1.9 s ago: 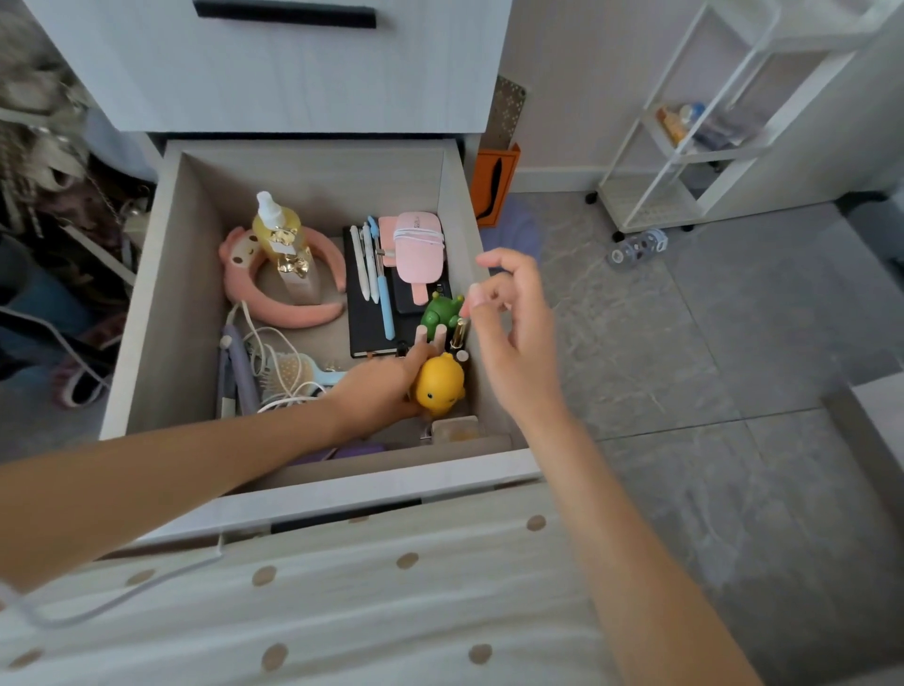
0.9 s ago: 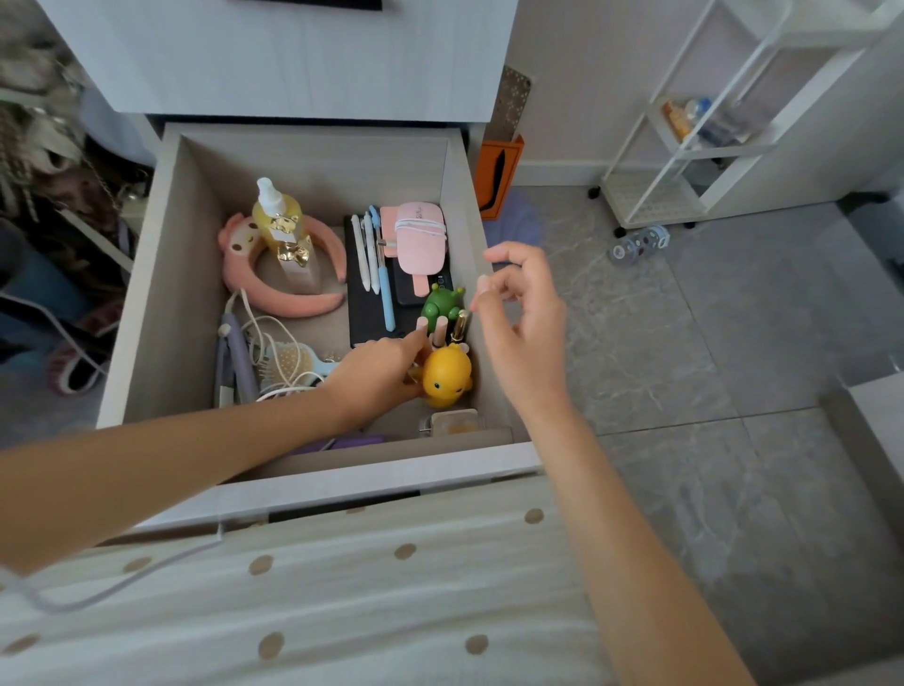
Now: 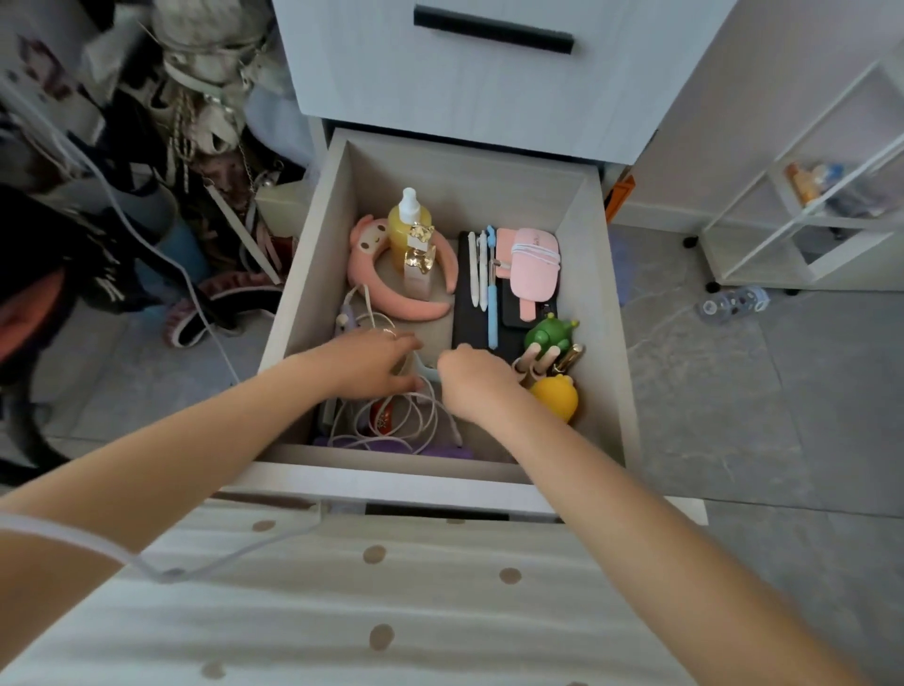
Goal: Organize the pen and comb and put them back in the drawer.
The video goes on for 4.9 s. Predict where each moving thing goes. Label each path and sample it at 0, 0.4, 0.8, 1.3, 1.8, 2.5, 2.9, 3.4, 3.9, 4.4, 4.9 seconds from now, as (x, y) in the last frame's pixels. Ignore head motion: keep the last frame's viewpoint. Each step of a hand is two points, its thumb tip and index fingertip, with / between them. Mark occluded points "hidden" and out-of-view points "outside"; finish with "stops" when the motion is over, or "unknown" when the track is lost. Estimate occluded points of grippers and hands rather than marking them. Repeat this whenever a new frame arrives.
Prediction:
light blue hairbrush: (422, 371) (413, 366) (420, 339) (430, 332) (429, 303) (429, 335) (398, 340) (367, 333) (359, 329) (335, 330) (338, 325)
purple curling iron with white cord: (336, 371) (336, 371) (336, 371) (336, 371) (336, 371) (337, 381) (295, 335) (286, 332) stops
metal hair clips: hidden hidden hidden hidden hidden hidden (336, 350) (336, 350) (355, 346) (370, 343) (383, 341)
left hand: (424, 382)/(425, 337) (407, 362)/(393, 323) (415, 354)/(383, 310) (385, 345)/(359, 292) (377, 373)/(370, 316) (358, 365)/(365, 325) (291, 329)/(306, 274) (277, 352)/(291, 319) (279, 366)/(293, 323) (279, 362)/(293, 313) (285, 360)/(296, 312)
right hand: (451, 381)/(445, 363) (429, 376)/(443, 374) (445, 341)/(465, 358) (465, 318)/(472, 329) (465, 310)/(465, 313) (476, 324)/(469, 320) (443, 326)/(450, 326) (434, 334)/(411, 305) (361, 343)/(356, 340) (382, 302)/(385, 285) (420, 353)/(411, 345)

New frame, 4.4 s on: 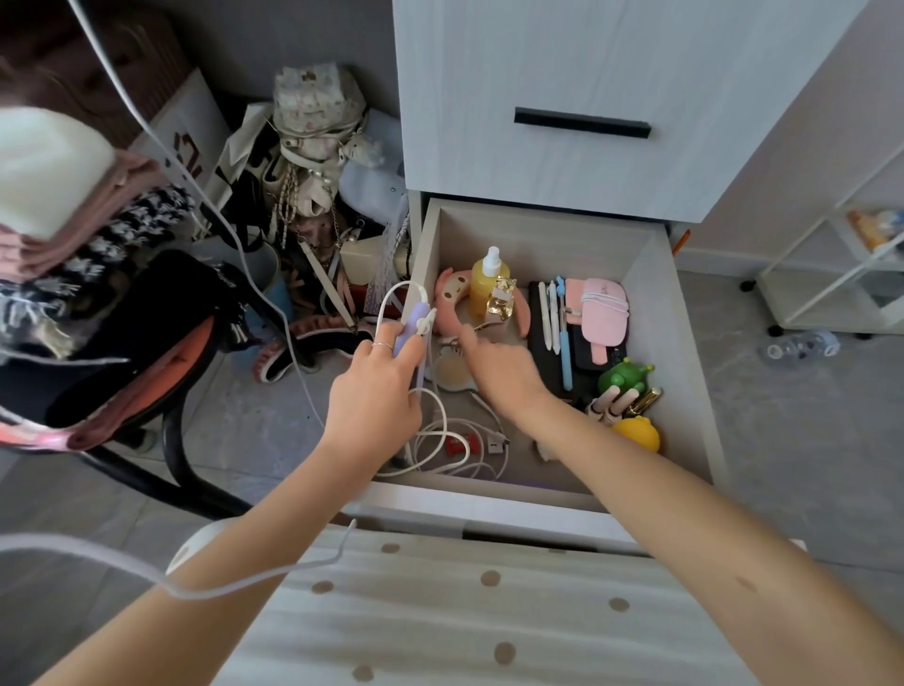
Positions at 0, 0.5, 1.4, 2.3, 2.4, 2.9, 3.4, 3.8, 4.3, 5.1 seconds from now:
metal hair clips: (469, 384) (475, 381) (462, 376) (534, 328) (539, 329) (521, 373) (482, 377) (501, 395) (487, 390) (491, 398)
right hand: (474, 347)/(476, 331) (501, 393)/(491, 385) (490, 361)/(477, 357) (535, 342)/(523, 329) (544, 339)/(546, 326) (516, 352)/(504, 358) (477, 384)/(486, 362) (510, 376)/(494, 372) (503, 384)/(488, 370) (497, 408)/(472, 369)

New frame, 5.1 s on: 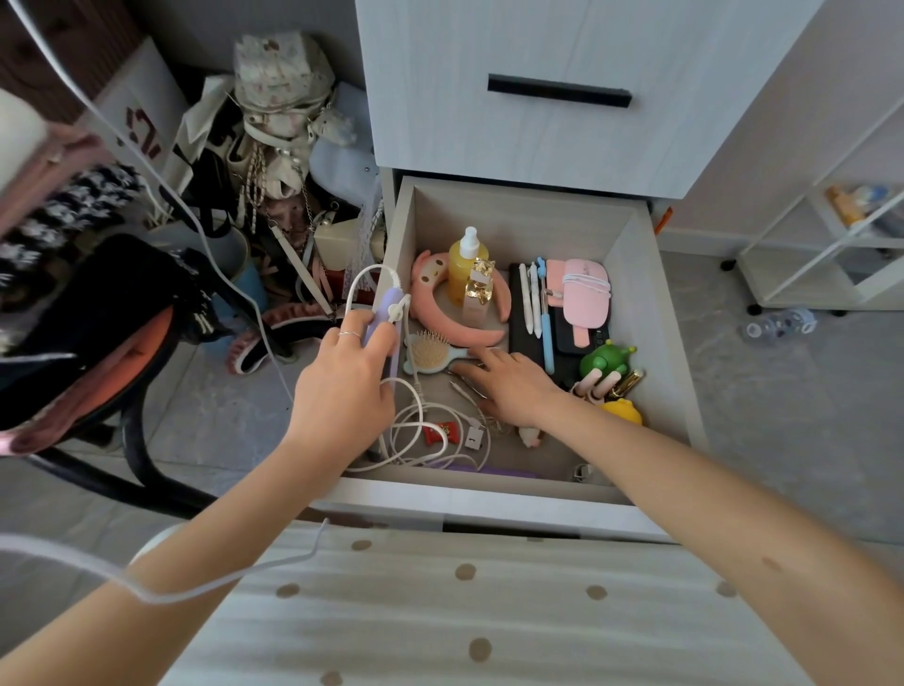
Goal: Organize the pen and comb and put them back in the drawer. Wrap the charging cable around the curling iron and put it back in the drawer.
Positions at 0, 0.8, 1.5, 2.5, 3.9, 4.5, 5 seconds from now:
purple curling iron with white cord: (384, 354) (389, 351) (489, 381) (788, 144) hidden hidden hidden
left hand: (373, 385)/(381, 350) (380, 378)/(399, 348) (479, 385)/(481, 387) (246, 237)/(297, 257) unknown
right hand: (478, 395)/(451, 355) (456, 340)/(448, 294) (506, 334)/(508, 307) outside unknown

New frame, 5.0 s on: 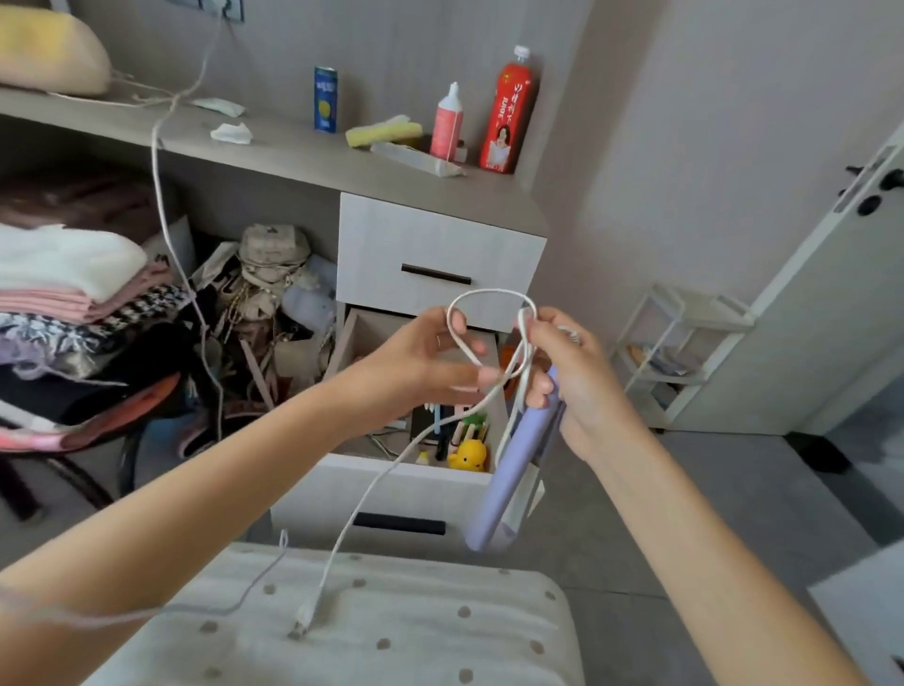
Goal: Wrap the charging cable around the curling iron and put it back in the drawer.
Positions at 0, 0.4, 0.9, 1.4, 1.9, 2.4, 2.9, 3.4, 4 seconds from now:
purple curling iron with white cord: (518, 460) (536, 437) (564, 451) (525, 454) (574, 443) (498, 477) (539, 452) (569, 440) (504, 485)
left hand: (493, 379)/(469, 333) (459, 378)/(451, 354) (455, 380)/(444, 369) (479, 398)/(452, 389) (435, 381)/(426, 391) (440, 351)/(423, 357) (384, 358)/(376, 363) (392, 452)/(392, 411) (437, 406)/(437, 423)
right hand: (517, 315)/(521, 341) (505, 332)/(499, 347) (570, 343)/(556, 348) (510, 353)/(502, 361) (549, 351)/(547, 360) (487, 363)/(475, 330) (556, 341)/(545, 357) (560, 347)/(539, 345) (455, 401)/(445, 362)

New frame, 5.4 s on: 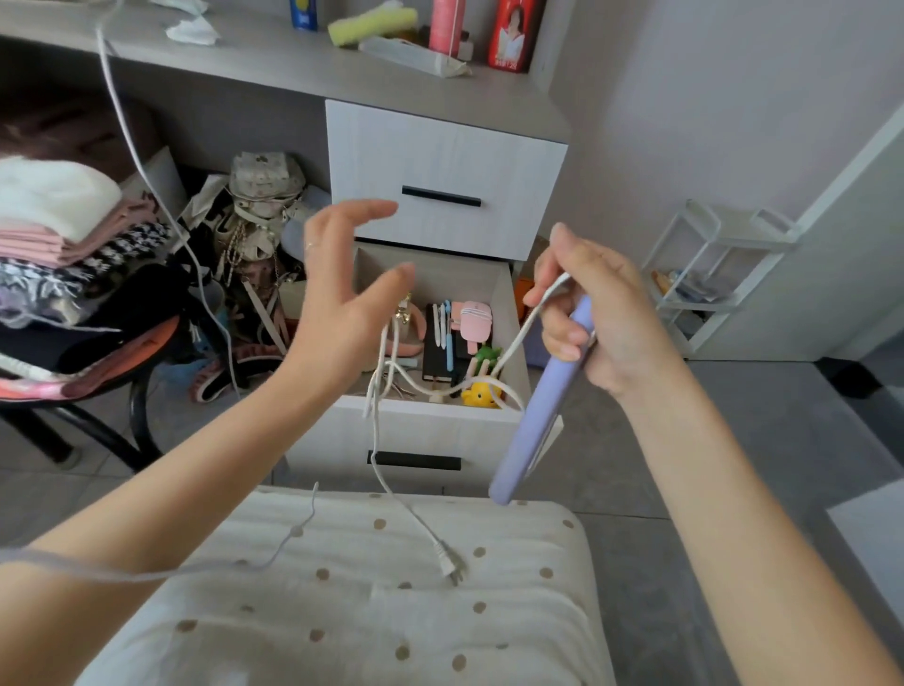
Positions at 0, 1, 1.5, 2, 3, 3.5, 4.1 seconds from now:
purple curling iron with white cord: (547, 396) (471, 369) (448, 391) (565, 280) (564, 214) (480, 344) (414, 378)
left hand: (409, 263)/(402, 210) (433, 382)/(471, 350) (404, 387)/(454, 379) (393, 348)/(400, 373) (471, 418)/(453, 448) (430, 340)/(393, 343) (439, 334)/(415, 337)
right hand: (547, 228)/(543, 289) (501, 383)/(488, 312) (478, 409)/(472, 356) (569, 315)/(569, 299) (553, 235)/(529, 243) (498, 362)/(506, 327) (464, 397)/(449, 360)

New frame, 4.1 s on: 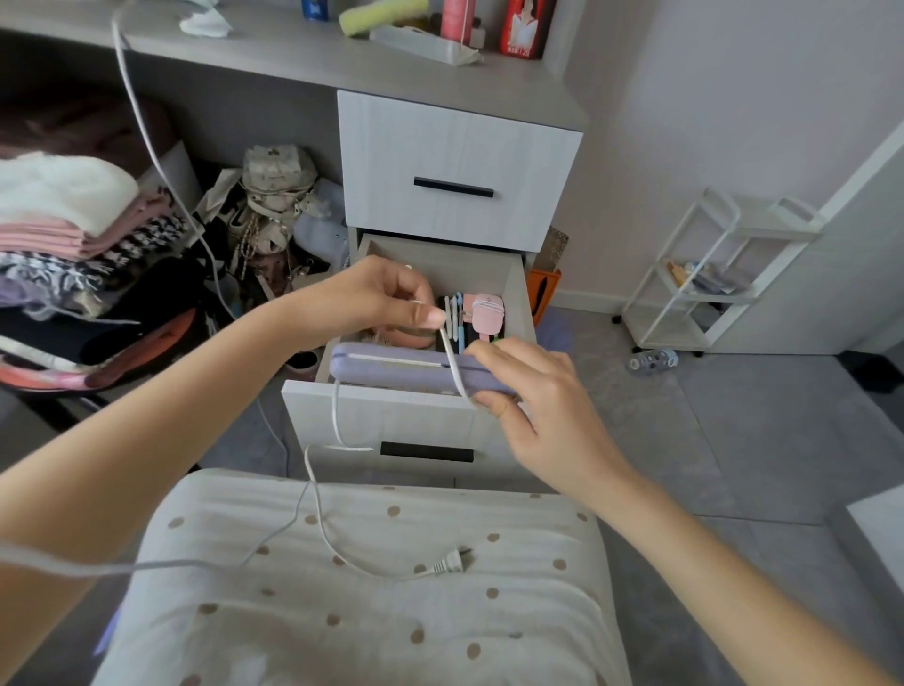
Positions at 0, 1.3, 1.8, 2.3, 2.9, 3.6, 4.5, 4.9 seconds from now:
purple curling iron with white cord: (428, 369) (536, 302) (480, 375) (442, 409) (498, 309) (518, 332) (460, 392) (539, 269)
left hand: (453, 324)/(429, 328) (491, 391)/(490, 382) (494, 303)/(498, 313) (460, 318)/(464, 328) (478, 354)/(475, 374) (510, 384)/(512, 419) (465, 344)/(453, 374) (480, 363)/(469, 385)
right hand: (478, 388)/(463, 351) (561, 338)/(568, 335) (536, 398)/(527, 387) (505, 412)/(498, 411) (540, 356)/(532, 324) (566, 354)/(557, 349) (519, 401)/(490, 351) (570, 321)/(569, 282)

